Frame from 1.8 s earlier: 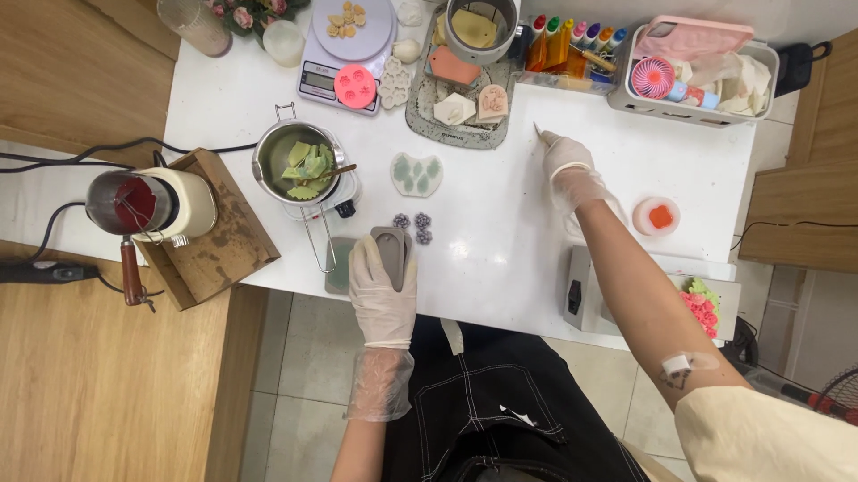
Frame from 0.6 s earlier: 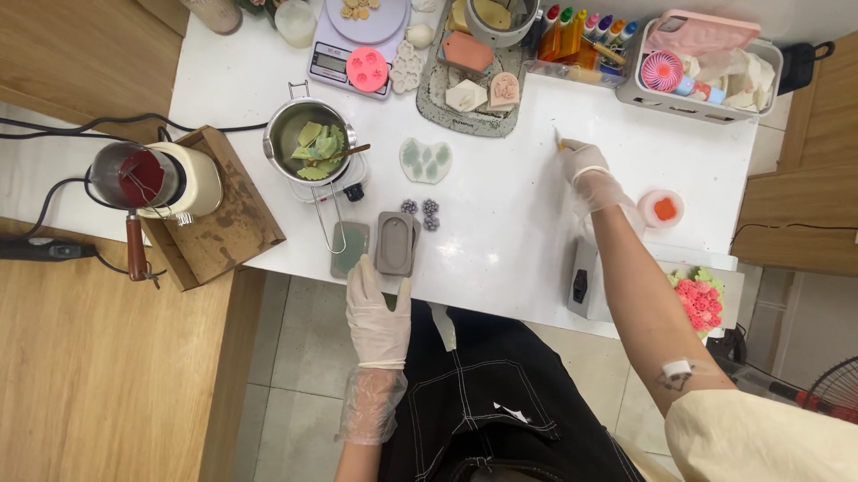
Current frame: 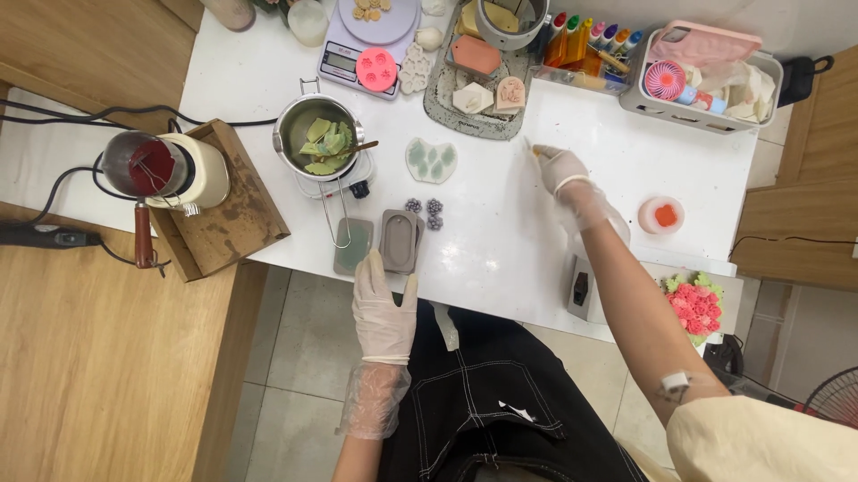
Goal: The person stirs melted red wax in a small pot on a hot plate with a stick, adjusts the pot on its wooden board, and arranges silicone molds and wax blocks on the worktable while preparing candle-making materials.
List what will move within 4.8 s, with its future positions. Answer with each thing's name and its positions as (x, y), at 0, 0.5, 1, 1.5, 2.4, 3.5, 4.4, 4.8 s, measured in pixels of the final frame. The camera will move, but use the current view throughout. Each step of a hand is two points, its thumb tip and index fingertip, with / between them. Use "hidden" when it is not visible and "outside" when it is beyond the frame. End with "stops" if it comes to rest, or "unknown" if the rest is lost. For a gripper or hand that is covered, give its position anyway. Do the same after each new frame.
yellow-handled scraper tool: (532, 149) (506, 151) (568, 125) (496, 205) (490, 232) (549, 103) (507, 182) (501, 177)
left hand: (413, 279)/(371, 251) (414, 279)/(371, 253) (411, 285)/(369, 259) (416, 285)/(375, 256) (422, 287)/(384, 256) (419, 293)/(376, 265) (434, 287)/(396, 255) (436, 291)/(399, 256)
right hand: (535, 159)/(528, 151) (523, 163)/(509, 149) (574, 134)/(567, 128) (516, 216)/(498, 203) (515, 238)/(496, 229) (556, 112)/(552, 104) (528, 189)/(509, 180) (513, 184)/(499, 171)

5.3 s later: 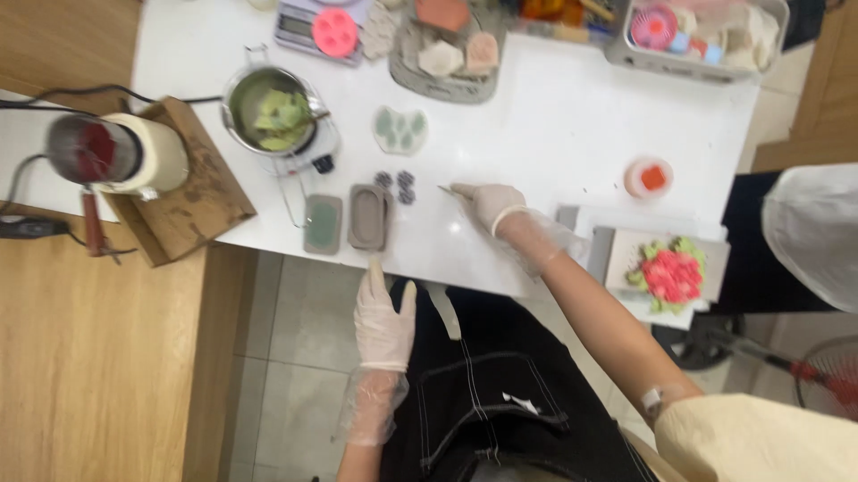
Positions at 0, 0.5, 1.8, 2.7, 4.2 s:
yellow-handled scraper tool: (449, 190) (437, 170) (462, 249) (430, 288) (421, 273)
left hand: (415, 290)/(374, 262) (430, 305)/(389, 278) (425, 244)/(457, 280) (416, 244)/(447, 264) (398, 239)/(437, 273)
right hand: (465, 195)/(453, 186) (456, 173)/(439, 165) (490, 275)/(466, 250) (452, 303)/(435, 288) (435, 281)/(427, 267)

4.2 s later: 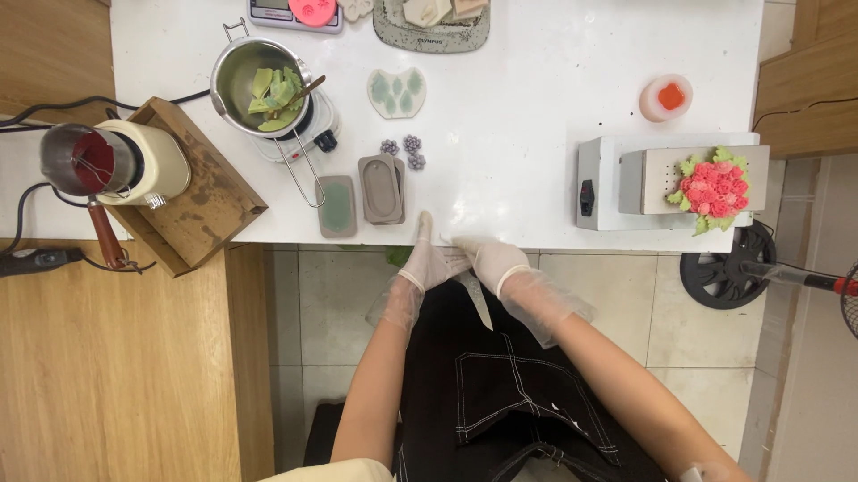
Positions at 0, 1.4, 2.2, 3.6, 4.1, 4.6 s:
yellow-handled scraper tool: (452, 244) (472, 214) (489, 276) hidden hidden (424, 185)
left hand: (421, 212)/(465, 242) (425, 213)/(470, 243) (453, 229)/(482, 266) outside outside outside
right hand: (469, 250)/(457, 236) (496, 232)/(475, 212) (497, 280)/(478, 271) unknown

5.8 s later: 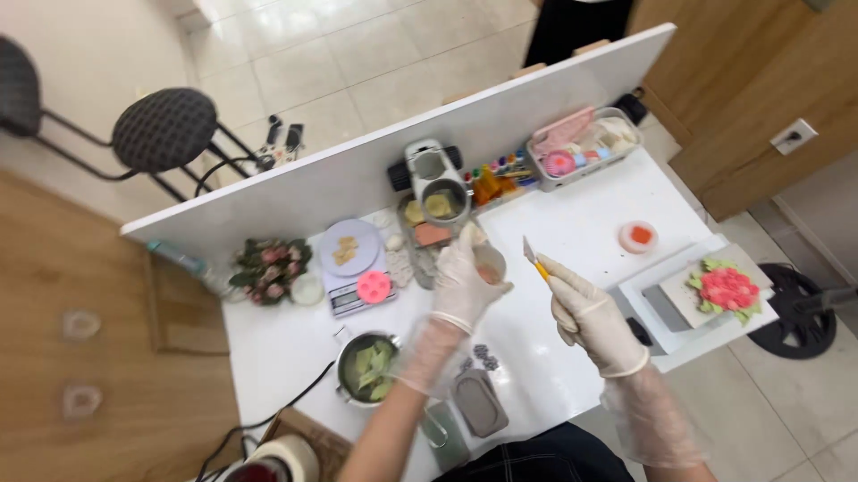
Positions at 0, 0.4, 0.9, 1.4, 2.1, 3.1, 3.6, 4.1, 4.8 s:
yellow-handled scraper tool: (542, 269) (554, 323) (553, 315) (556, 316) (561, 319) (609, 324) (623, 285) (638, 244) (601, 293)
ribbed glass cup: (488, 265) (532, 312) (540, 305) (538, 302) (540, 304) (563, 304) (541, 311) hidden hidden
left hand: (511, 288)/(477, 230) (555, 326)/(523, 280) (562, 314)/(532, 268) (554, 314)/(533, 270) (554, 320)/(532, 275) (566, 314)/(551, 282) (572, 333)/(527, 301) (262, 288)/(227, 308) (259, 287)/(211, 289)
right hand: (554, 281)/(535, 261) (562, 330)/(559, 311) (578, 339)/(563, 305) (588, 348)/(566, 304) (596, 356)/(567, 310) (604, 316)/(584, 314) unknown

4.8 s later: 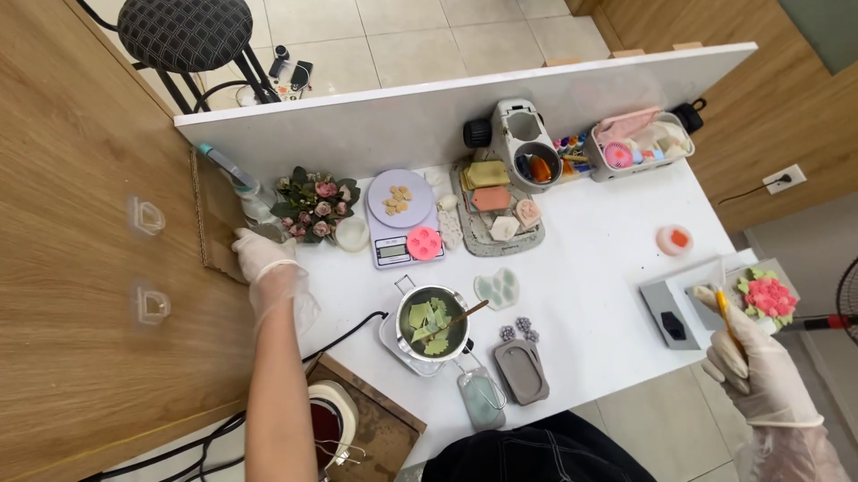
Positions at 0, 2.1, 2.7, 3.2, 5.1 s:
yellow-handled scraper tool: (724, 309) (603, 308) (649, 310) (610, 308) (610, 308)
round pink silicone mold: (424, 242) (424, 242) (424, 242) (410, 247) (320, 414)
white flower silicone mold: (450, 229) (450, 229) (450, 229) hidden (294, 390)
left hand: (296, 243)/(240, 235) outside (453, 251)/(437, 248) (443, 222)/(442, 197) (278, 425)/(278, 412)
right hand: (735, 304)/(694, 296) (592, 309)/(582, 285) (626, 322)/(622, 298) (637, 349)/(642, 332) unknown

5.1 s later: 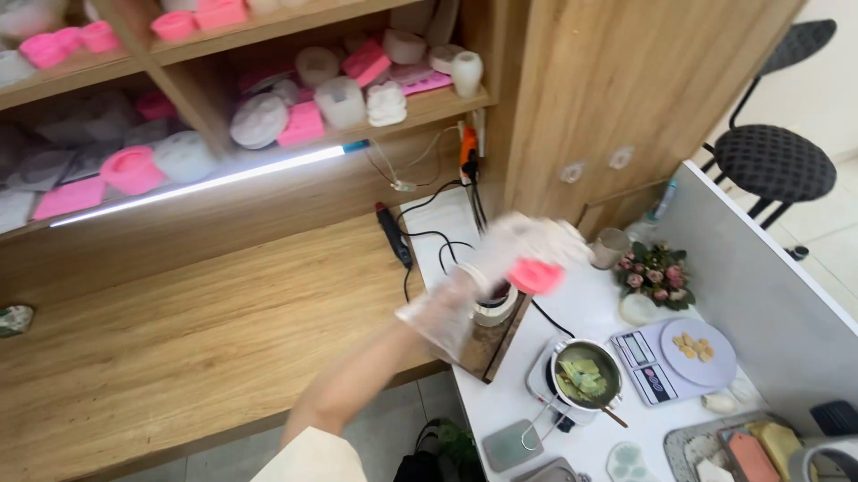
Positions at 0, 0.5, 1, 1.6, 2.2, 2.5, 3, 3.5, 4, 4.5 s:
gray silicone mold with oval cavity: (550, 474) (550, 474) (550, 474) (550, 474) (550, 474) (550, 474) (550, 474) (596, 481) outside outside
gray mold filled with green wax: (512, 445) (512, 445) (512, 445) (512, 445) (512, 445) (512, 445) (512, 445) (512, 445) (554, 446) (544, 441)
wooden stirring stick: (613, 415) (613, 415) (613, 415) (626, 372) (648, 374) (657, 404) stops
left hand: (543, 240)/(546, 241) (362, 111)/(363, 110) (360, 184)/(349, 174) (490, 342)/(491, 323) (517, 357)/(519, 340) (476, 329)/(475, 310) (439, 297)/(434, 280) (498, 323)/(500, 302) (553, 473)/(538, 408) (555, 475)/(539, 421)

